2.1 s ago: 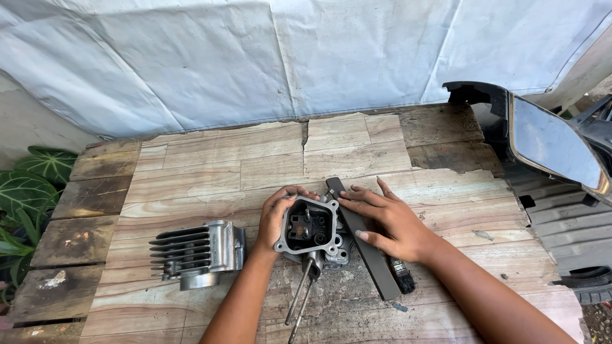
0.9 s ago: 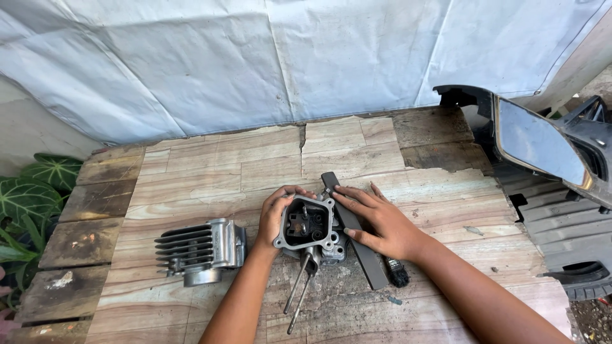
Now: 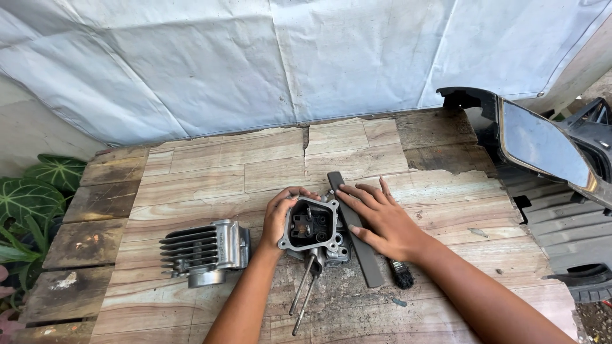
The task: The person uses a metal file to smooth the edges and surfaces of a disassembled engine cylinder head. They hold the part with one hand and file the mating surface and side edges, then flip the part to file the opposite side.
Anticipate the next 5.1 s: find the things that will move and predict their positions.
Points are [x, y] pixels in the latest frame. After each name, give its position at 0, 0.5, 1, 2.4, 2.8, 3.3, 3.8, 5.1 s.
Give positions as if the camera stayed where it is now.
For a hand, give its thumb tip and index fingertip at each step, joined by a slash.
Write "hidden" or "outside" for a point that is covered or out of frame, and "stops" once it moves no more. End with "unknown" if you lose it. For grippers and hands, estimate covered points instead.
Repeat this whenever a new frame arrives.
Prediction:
long gray file-like wire brush: [356, 231] [361, 233] [366, 237] [356, 239] [359, 245] [356, 240] [353, 232] [356, 236]
right hand: [351, 229]/[334, 195] [356, 225]/[337, 196] [358, 227]/[338, 202] [352, 233]/[334, 201] [353, 237]/[334, 206] [349, 233]/[334, 201] [354, 232]/[348, 194] [351, 233]/[337, 199]

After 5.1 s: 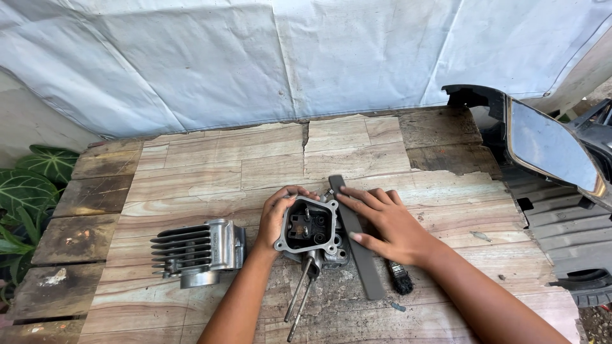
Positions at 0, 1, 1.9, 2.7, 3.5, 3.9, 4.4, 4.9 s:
metal engine cylinder head with studs: [312, 231] [313, 231] [313, 231] [320, 232] [327, 234] [336, 244] [346, 260] [327, 243]
long gray file-like wire brush: [356, 238] [364, 232] [361, 232] [379, 200] [390, 173] [374, 204] [355, 227] [351, 223]
left hand: [295, 198]/[307, 194] [296, 197]/[310, 193] [295, 198]/[309, 194] [308, 213]/[291, 206] [338, 248]/[327, 197] [354, 276]/[327, 193] [356, 286]/[342, 234] [340, 266]/[319, 213]
right hand: [351, 235]/[337, 199] [373, 214]/[346, 209] [353, 231]/[343, 205] [384, 191]/[377, 163] [392, 190]/[389, 157] [377, 214]/[367, 184] [363, 230]/[350, 222] [363, 229]/[346, 215]

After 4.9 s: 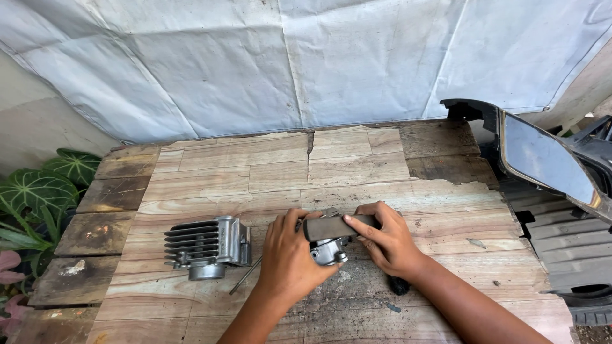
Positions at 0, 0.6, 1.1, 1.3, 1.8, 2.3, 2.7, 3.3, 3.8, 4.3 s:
long gray file-like wire brush: [348, 226] [354, 241] [356, 236] [351, 241] [337, 234] [342, 254] [347, 244] [342, 247] [344, 252] [350, 235]
left hand: [338, 267]/[319, 216] [337, 267]/[335, 218] [336, 274]/[331, 223] [332, 273]/[328, 224] [333, 271]/[330, 224] [333, 272]/[327, 224] [333, 287]/[317, 212] [310, 275]/[300, 241] [316, 256]/[297, 216] [295, 256]/[294, 217]
right hand: [360, 233]/[343, 218] [358, 246]/[341, 237] [354, 244]/[342, 230] [356, 249]/[341, 226] [344, 246]/[342, 222] [365, 254]/[351, 246] [372, 253]/[359, 239] [370, 254]/[356, 245] [368, 259]/[356, 248] [376, 248]/[365, 234]

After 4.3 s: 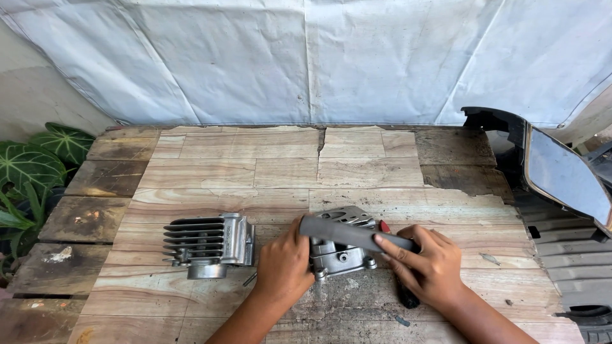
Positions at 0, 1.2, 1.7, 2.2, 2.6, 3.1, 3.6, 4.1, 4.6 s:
long gray file-like wire brush: [361, 237] [355, 250] [364, 233] [363, 237] [357, 249] [364, 231] [364, 232] [361, 240] [356, 251]

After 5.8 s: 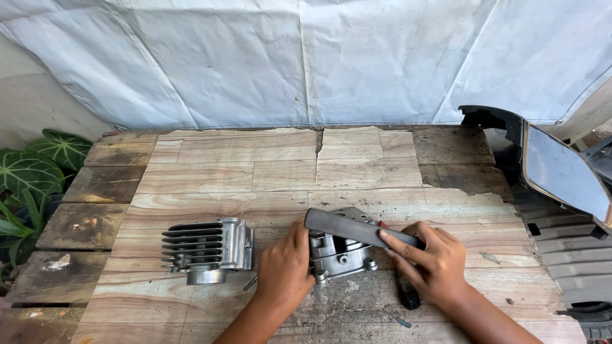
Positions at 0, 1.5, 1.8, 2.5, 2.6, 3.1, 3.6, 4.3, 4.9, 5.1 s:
long gray file-like wire brush: [364, 232] [373, 224] [367, 233] [364, 243] [365, 240] [369, 232] [372, 230] [370, 242] [370, 255] [373, 249]
left hand: [307, 258]/[304, 218] [308, 258]/[305, 222] [304, 261]/[305, 218] [301, 257]/[305, 219] [300, 254]/[305, 216] [305, 260]/[304, 223] [303, 261]/[305, 224] [336, 254]/[308, 224] [325, 256]/[310, 227] [317, 257]/[312, 223]
right hand: [390, 246]/[382, 233] [394, 242]/[392, 218] [388, 244]/[384, 225] [387, 251]/[382, 233] [385, 250]/[382, 229] [388, 247]/[387, 226] [393, 247]/[387, 223] [393, 257]/[390, 235] [394, 263]/[392, 242] [393, 263]/[392, 240]

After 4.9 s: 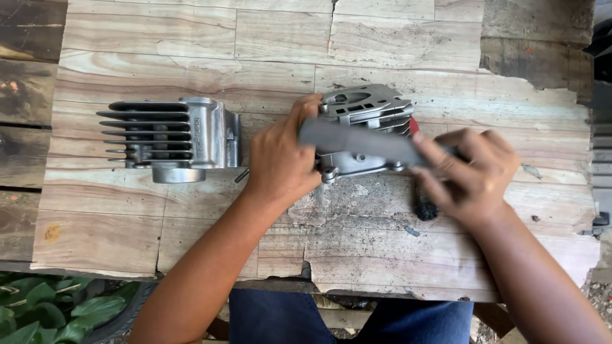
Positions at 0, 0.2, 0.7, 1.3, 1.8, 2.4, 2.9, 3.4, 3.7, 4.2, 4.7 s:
metal engine cylinder head with studs: [363, 132] [362, 134] [364, 138] stops
long gray file-like wire brush: [384, 146] [390, 138] [400, 134] [397, 141] [398, 147] [401, 140] [405, 137] [396, 142] [397, 140] [392, 144] [391, 143]
left hand: [326, 141]/[310, 105] [315, 141]/[313, 98] [321, 147]/[314, 101] [327, 142]/[315, 110] [316, 146]/[314, 117] [320, 125]/[313, 109] [352, 176]/[317, 106] [354, 174]/[317, 104] [353, 174]/[318, 100] [364, 180]/[317, 102] [363, 178]/[317, 104]
right hand: [415, 158]/[419, 133] [412, 158]/[421, 131] [423, 156]/[430, 129] [419, 163]/[425, 132] [417, 166]/[423, 138] [424, 155]/[430, 126] [428, 152]/[435, 129] [421, 159]/[427, 133] [421, 158]/[431, 131] [415, 161]/[424, 134] [417, 160]/[425, 135]

